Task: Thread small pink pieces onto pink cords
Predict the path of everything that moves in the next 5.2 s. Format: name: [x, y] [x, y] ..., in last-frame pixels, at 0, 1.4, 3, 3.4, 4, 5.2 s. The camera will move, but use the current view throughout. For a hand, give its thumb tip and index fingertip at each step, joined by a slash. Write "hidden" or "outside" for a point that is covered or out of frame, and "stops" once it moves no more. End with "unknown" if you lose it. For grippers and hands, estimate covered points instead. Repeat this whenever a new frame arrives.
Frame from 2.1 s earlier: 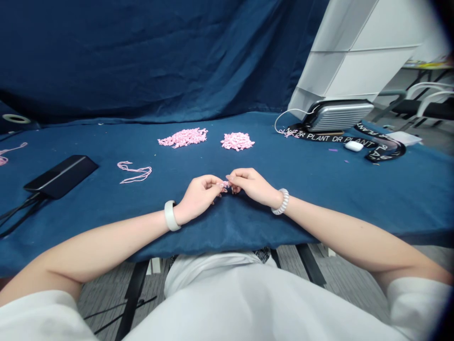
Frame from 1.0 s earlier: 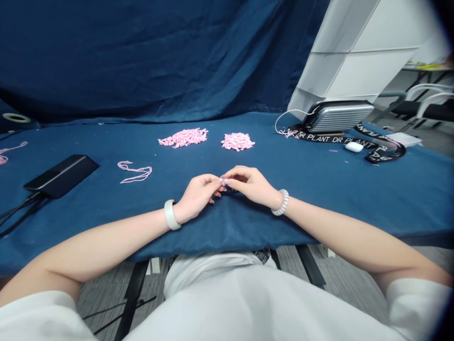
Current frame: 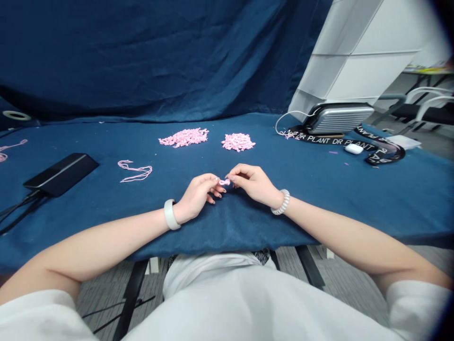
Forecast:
small knotted pink cord piece: [224, 182] [241, 145] hidden hidden hidden hidden
single pink cord: hidden hidden hidden hidden [127, 161] [138, 151]
bunch of pink cords: [136, 171] [136, 171] [136, 171] [136, 171] [137, 172] [144, 159]
right hand: [228, 177]/[228, 180] [240, 145]/[242, 152] [240, 149]/[241, 138] [237, 151]/[237, 142] [236, 152]/[235, 143] [159, 137]/[159, 146]

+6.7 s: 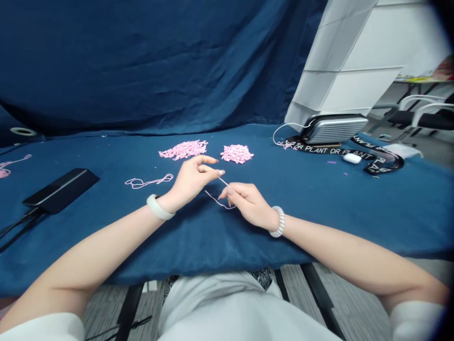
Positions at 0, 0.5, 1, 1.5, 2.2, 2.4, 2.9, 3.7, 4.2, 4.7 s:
single pink cord: [226, 204] [235, 201] [242, 189] [244, 197] [242, 191] [242, 191] [245, 199] [238, 189] [237, 195] [237, 194]
left hand: [224, 173]/[217, 165] [235, 192]/[237, 185] [232, 198]/[237, 204] [241, 224]/[250, 221] [240, 199]/[239, 204] [236, 198]/[237, 204] [243, 228]/[247, 235] [227, 182]/[228, 180] [227, 182]/[225, 180] [226, 183]/[225, 178]
right hand: [227, 191]/[222, 202] [235, 175]/[226, 179] [254, 156]/[248, 160] [237, 169]/[233, 180] [255, 154]/[248, 167] [247, 161]/[242, 171] [236, 170]/[233, 182] [253, 158]/[247, 165] [241, 170]/[234, 173] [241, 169]/[235, 175]

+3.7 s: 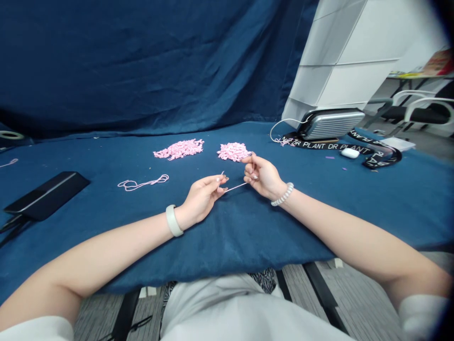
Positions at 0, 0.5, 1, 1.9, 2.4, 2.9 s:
right hand: [250, 154]/[244, 162] [238, 167]/[231, 170] [238, 166]/[232, 172] [234, 167]/[232, 175] [240, 162]/[237, 167] [239, 163]/[237, 167]

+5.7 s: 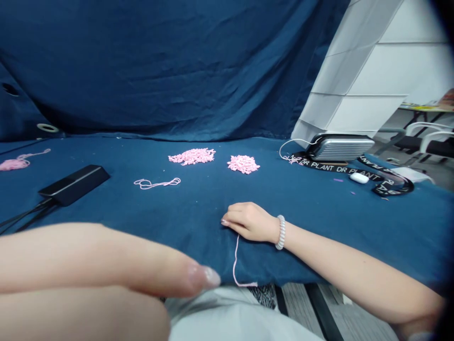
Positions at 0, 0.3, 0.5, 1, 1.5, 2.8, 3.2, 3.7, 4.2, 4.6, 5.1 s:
single pink cord: [235, 265] [239, 252] [239, 252] [239, 201] [234, 209] [231, 212] [231, 212] [237, 207] [237, 203] stops
right hand: [225, 224]/[225, 226] [236, 201]/[229, 207] [246, 197]/[237, 205] [247, 184]/[241, 191] [246, 182]/[240, 189] [242, 183]/[244, 193] [239, 186]/[241, 195] [245, 181]/[246, 188] [242, 183]/[244, 189] [242, 183]/[245, 189] [239, 187]/[241, 194]

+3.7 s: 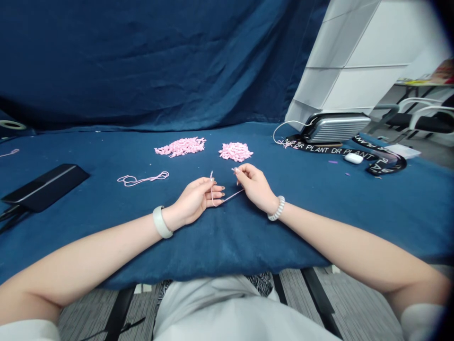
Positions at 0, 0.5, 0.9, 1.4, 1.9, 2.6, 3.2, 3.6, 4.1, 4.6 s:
left hand: [216, 181]/[215, 184] [215, 181]/[215, 183] [215, 180]/[216, 183] [219, 185]/[217, 182] [216, 180]/[217, 187] [219, 184]/[219, 187] [221, 185]/[221, 186] [223, 189]/[222, 188] [223, 188]/[221, 188] [225, 191]/[222, 188]
right hand: [235, 170]/[237, 178] [233, 173]/[236, 179] [232, 172]/[236, 179] [229, 178]/[231, 185] [228, 177]/[230, 187] [227, 178]/[232, 190] [226, 180]/[231, 190] [224, 181]/[229, 191] [223, 180]/[227, 189] [223, 181]/[226, 189]

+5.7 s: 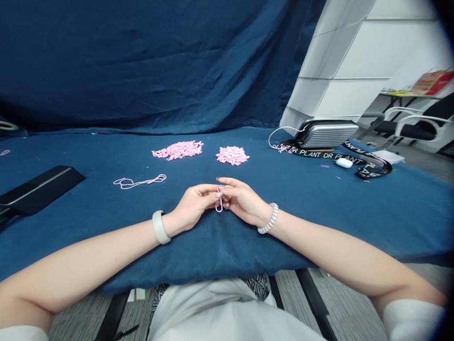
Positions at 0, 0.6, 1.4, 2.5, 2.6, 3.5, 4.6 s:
single pink cord: [219, 203] [220, 203] [220, 201] [216, 197] [217, 195] [220, 193] [221, 200]
left hand: [223, 195]/[226, 189] [223, 194]/[221, 195] [220, 191]/[217, 194] [217, 187]/[214, 190] [217, 187]/[212, 189] [217, 187]/[212, 191] [225, 200]/[222, 202]
right hand: [219, 190]/[218, 180] [217, 190]/[217, 182] [220, 184]/[218, 184] [216, 196]/[218, 202] [218, 194]/[219, 200] [229, 190]/[232, 194] [224, 191]/[216, 189]

